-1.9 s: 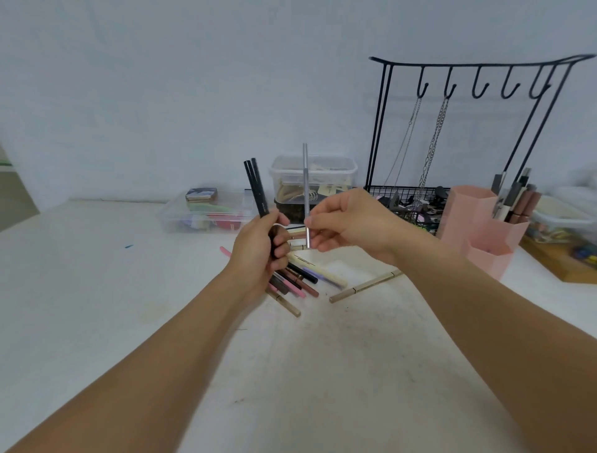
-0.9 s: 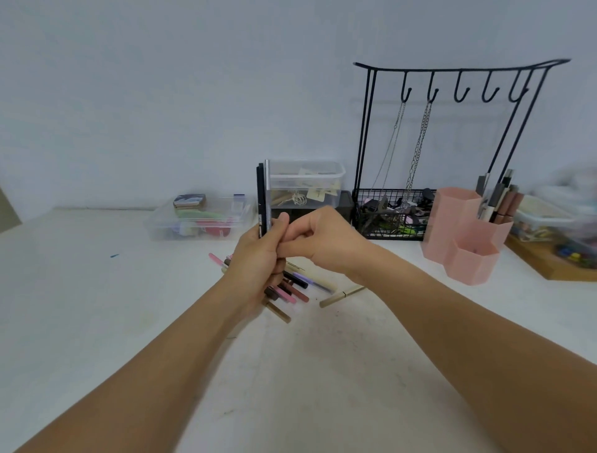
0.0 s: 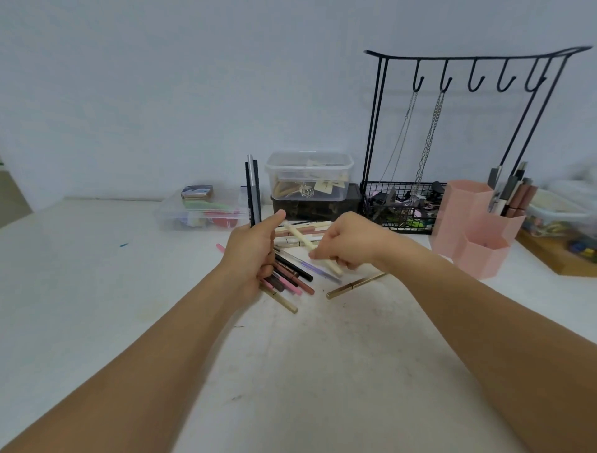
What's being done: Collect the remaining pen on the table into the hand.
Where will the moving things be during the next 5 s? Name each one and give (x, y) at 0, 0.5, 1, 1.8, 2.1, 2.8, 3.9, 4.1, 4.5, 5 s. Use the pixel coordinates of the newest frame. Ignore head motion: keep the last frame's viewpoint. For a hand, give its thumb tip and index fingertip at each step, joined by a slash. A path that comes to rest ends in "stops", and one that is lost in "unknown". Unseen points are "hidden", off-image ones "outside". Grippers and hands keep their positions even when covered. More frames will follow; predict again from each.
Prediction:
bunch of makeup pens: (255, 206) (270, 206) (282, 209) (248, 202) (247, 205) (265, 204) (232, 205) (238, 208) (241, 207) (244, 206)
slim silver pen: (254, 198) (269, 197) (286, 200) hidden hidden hidden hidden hidden hidden hidden
cream pen: (312, 248) (294, 203) (290, 209) (251, 193) (252, 191) (271, 195) hidden hidden hidden hidden
lavender pen: (311, 266) (311, 266) (311, 266) (310, 266) (309, 253) (279, 217) (237, 203) (244, 206) hidden hidden
black pen: (293, 267) (293, 267) (293, 267) (293, 267) (293, 267) (293, 267) (281, 260) (284, 260) (302, 264) (313, 238)
left hand: (285, 213)/(268, 238) (307, 202)/(305, 234) (323, 232)/(320, 256) (277, 203)/(266, 234) (274, 207)/(256, 236) (300, 208)/(294, 240) (263, 201)/(254, 235) (267, 206)/(255, 242) (268, 220)/(252, 237) (273, 211)/(263, 234)
right hand: (310, 257)/(325, 262) (296, 220)/(294, 225) (286, 231)/(291, 233) (311, 267)/(320, 266) (319, 259)/(330, 267) (290, 232)/(290, 239) (282, 264)/(292, 271) (287, 266)/(297, 270) (299, 268)/(319, 265) (306, 239)/(323, 250)

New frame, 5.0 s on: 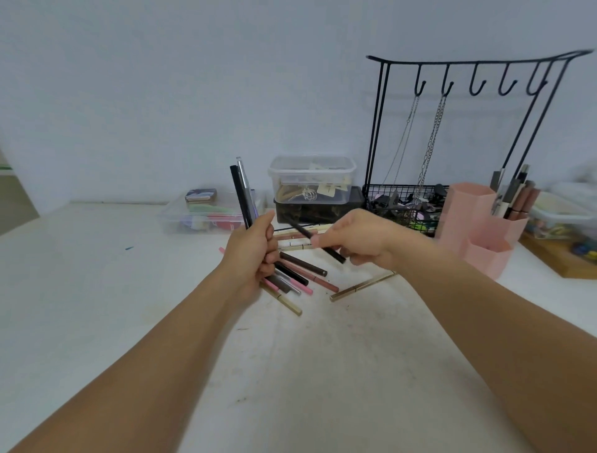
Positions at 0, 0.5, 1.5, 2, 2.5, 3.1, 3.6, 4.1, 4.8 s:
bunch of makeup pens: (247, 209) (273, 213) (287, 211) (285, 218) (263, 209) (241, 213) (257, 210) (254, 209) (230, 218)
black pen: (316, 241) (293, 211) (294, 211) (294, 218) hidden hidden hidden hidden hidden
brown pen with metallic cap: (300, 263) (300, 263) (300, 263) (300, 263) (300, 263) (306, 248) (277, 203) (260, 207) (234, 217)
pink and silver pen: (297, 284) (297, 284) (297, 284) (297, 284) (297, 284) (297, 284) (297, 284) (297, 284) (289, 274)
left hand: (276, 215)/(266, 237) (295, 197)/(308, 239) (317, 228)/(312, 247) (315, 238)/(305, 256) (297, 204)/(282, 243) (273, 220)/(262, 241) (281, 191)/(293, 229) (279, 204)/(287, 237) (261, 221)/(253, 241)
right hand: (308, 242)/(325, 253) (294, 219)/(296, 228) (282, 216)/(290, 216) (284, 223)/(300, 239) (299, 215)/(300, 237) (309, 253)/(322, 263) (284, 225)/(284, 230) (277, 247)/(277, 243) (295, 275)/(303, 279)

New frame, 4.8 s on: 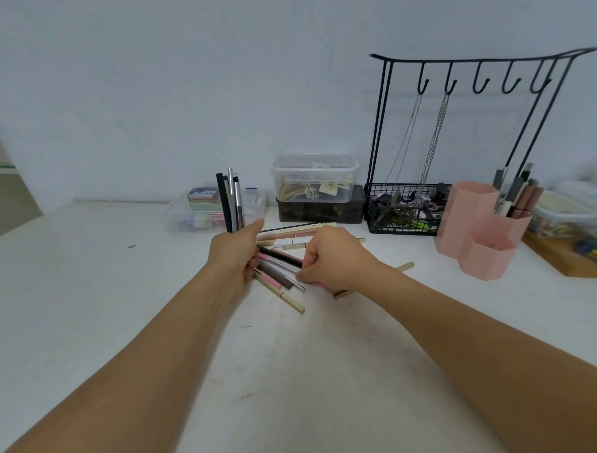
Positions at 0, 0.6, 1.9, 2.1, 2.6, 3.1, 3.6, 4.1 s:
bunch of makeup pens: (232, 217) (267, 212) (236, 210) (246, 208) (256, 208) (220, 209) (231, 215) (237, 210)
brown pen with metallic cap: (239, 215) hidden (240, 208) (251, 205) hidden hidden hidden hidden
pink and silver pen: (293, 272) (289, 199) (237, 188) (249, 178) hidden hidden hidden hidden
black pen: (281, 257) (281, 257) (289, 244) (281, 211) (266, 204) (222, 200) hidden hidden
gray-brown pen: (275, 276) (275, 276) (275, 276) (275, 276) (275, 276) (267, 272) (290, 262) (297, 237)
gold pen: (281, 294) (281, 294) (281, 294) (281, 294) (281, 294) (281, 297) (300, 283) (300, 283)
left hand: (264, 220)/(255, 239) (294, 192)/(296, 241) (266, 206)/(255, 234) (280, 190)/(276, 226) (298, 218)/(287, 237) (254, 218)/(250, 229) (258, 227)/(259, 238) (274, 212)/(260, 234)
right hand: (297, 273)/(306, 277) (292, 223)/(289, 231) (299, 256)/(310, 265) (292, 235)/(296, 245) (281, 247)/(283, 245) (267, 284)/(263, 285) (297, 264)/(294, 269) (302, 244)/(312, 257)

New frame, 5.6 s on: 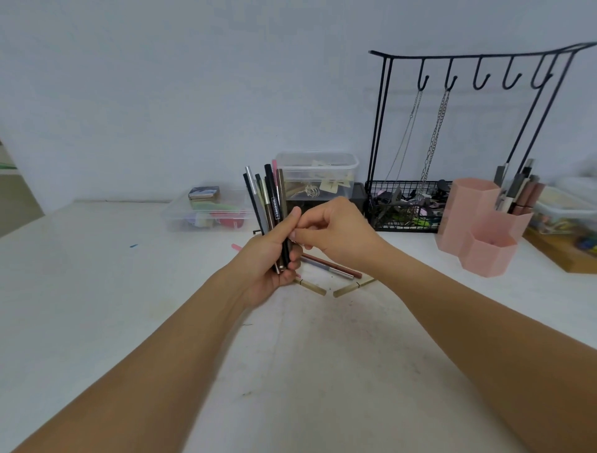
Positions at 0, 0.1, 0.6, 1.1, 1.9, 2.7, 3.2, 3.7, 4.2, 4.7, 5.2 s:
bunch of makeup pens: (273, 217) (269, 213) (258, 209) (261, 213) (284, 222) (257, 213) (277, 213) (245, 201) (232, 211) (243, 209) (278, 209)
gray-brown pen: (284, 210) (281, 204) (267, 198) hidden hidden hidden hidden hidden hidden hidden hidden
dusty rose pen: (328, 263) (328, 263) (319, 260) (311, 222) (293, 213) (264, 200) (291, 190) (256, 185) (238, 198) (255, 191) (289, 190)
slim silver pen: (326, 268) (326, 268) (326, 268) (326, 268) (326, 268) (315, 236) (310, 191) hidden hidden hidden hidden
pink and silver pen: (280, 271) (280, 271) (280, 271) (280, 271) (280, 271) (280, 271) (280, 271) (280, 271) (277, 263) (295, 240) (295, 190)
left hand: (305, 208)/(310, 237) (304, 209)/(299, 236) (289, 207)/(283, 233) (296, 205)/(284, 236) (322, 234)/(322, 244) (293, 214)/(284, 234) (304, 204)/(316, 232) (283, 201)/(274, 219) (266, 213)/(260, 227) (278, 205)/(270, 226) (323, 217)/(313, 239)
right hand: (293, 232)/(294, 237) (297, 227)/(294, 227) (319, 267)/(332, 262) (309, 225)/(312, 234) (294, 223)/(301, 221) (319, 241)/(324, 251) (305, 205)/(301, 211) (291, 223)/(287, 214) (290, 267)/(300, 271) (300, 250)/(307, 259) (307, 251)/(306, 247)

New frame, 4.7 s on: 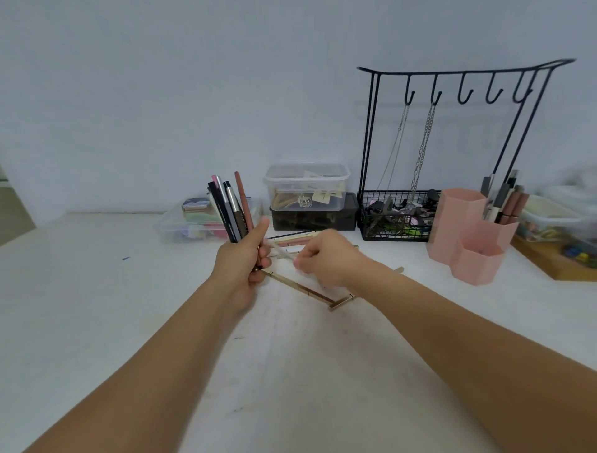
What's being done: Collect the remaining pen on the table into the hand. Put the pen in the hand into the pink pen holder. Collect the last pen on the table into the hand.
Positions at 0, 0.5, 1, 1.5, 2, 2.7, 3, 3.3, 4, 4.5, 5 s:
bunch of makeup pens: (236, 221) (270, 221) (438, 230) (489, 258) (562, 141) (464, 164) (462, 169) (459, 175) (455, 188) stops
dusty rose pen: (245, 206) (280, 208) hidden hidden hidden hidden hidden hidden hidden hidden hidden
pink and silver pen: (285, 254) (285, 211) hidden hidden hidden hidden hidden hidden hidden hidden hidden
white pen: (293, 249) (293, 249) (293, 249) (293, 249) (293, 249) (293, 249) (293, 249) (293, 249) (293, 249) (303, 258) (297, 248)
gold pen: (317, 252) (317, 252) (317, 252) (317, 252) (317, 252) (317, 252) (317, 252) (317, 252) (306, 261) (330, 271) (330, 271)
left hand: (271, 217)/(262, 238) (314, 229)/(305, 250) (431, 271)/(443, 277) (501, 316)/(463, 293) (413, 259)/(423, 253) (401, 253)/(409, 247) (398, 251)/(405, 245) (378, 221)/(379, 221) (250, 241)/(252, 235) (263, 260)/(268, 246) (267, 233)/(268, 234)
right hand: (293, 261)/(300, 269) (299, 263)/(298, 258) (399, 225)/(401, 238) (457, 248)/(459, 258) (517, 132)/(525, 136) (437, 180)/(462, 176) (433, 189)/(442, 178) (440, 137)/(460, 104) (321, 243)/(316, 230) (331, 257)/(330, 251) (323, 251)/(324, 253)

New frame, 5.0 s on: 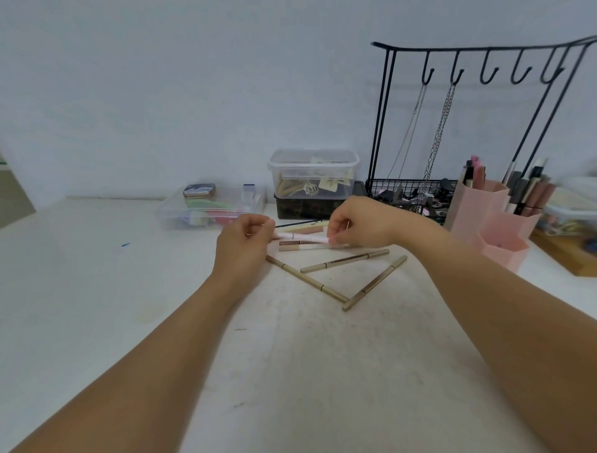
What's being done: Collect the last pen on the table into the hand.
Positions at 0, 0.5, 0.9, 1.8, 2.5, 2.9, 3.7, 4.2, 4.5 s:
white pen: (302, 237) (270, 209) (240, 202) (256, 201) (274, 198) (238, 201) (251, 203) (241, 199) (230, 203)
white pen with tan caps: (312, 247) (312, 247) (312, 247) (305, 199) (281, 195) (242, 191) (251, 189) (240, 189) (233, 186)
rose-brown banded pen: (303, 243) (303, 243) (303, 243) (303, 243) (303, 243) (313, 238) (266, 197) (225, 198) (227, 198)
left hand: (272, 221)/(273, 222) (279, 211)/(297, 215) (247, 208)/(261, 211) (265, 211)/(280, 216) (283, 207)/(300, 209) (258, 203)/(251, 227) (289, 203)/(286, 215) (259, 198)/(251, 228) (260, 201)/(250, 230)
right hand: (330, 240)/(330, 242) (284, 234)/(283, 239) (326, 236)/(324, 228) (312, 220)/(308, 219) (286, 227)/(285, 224) (335, 235)/(332, 228) (277, 234)/(271, 230) (303, 231)/(302, 221) (302, 225)/(294, 213)

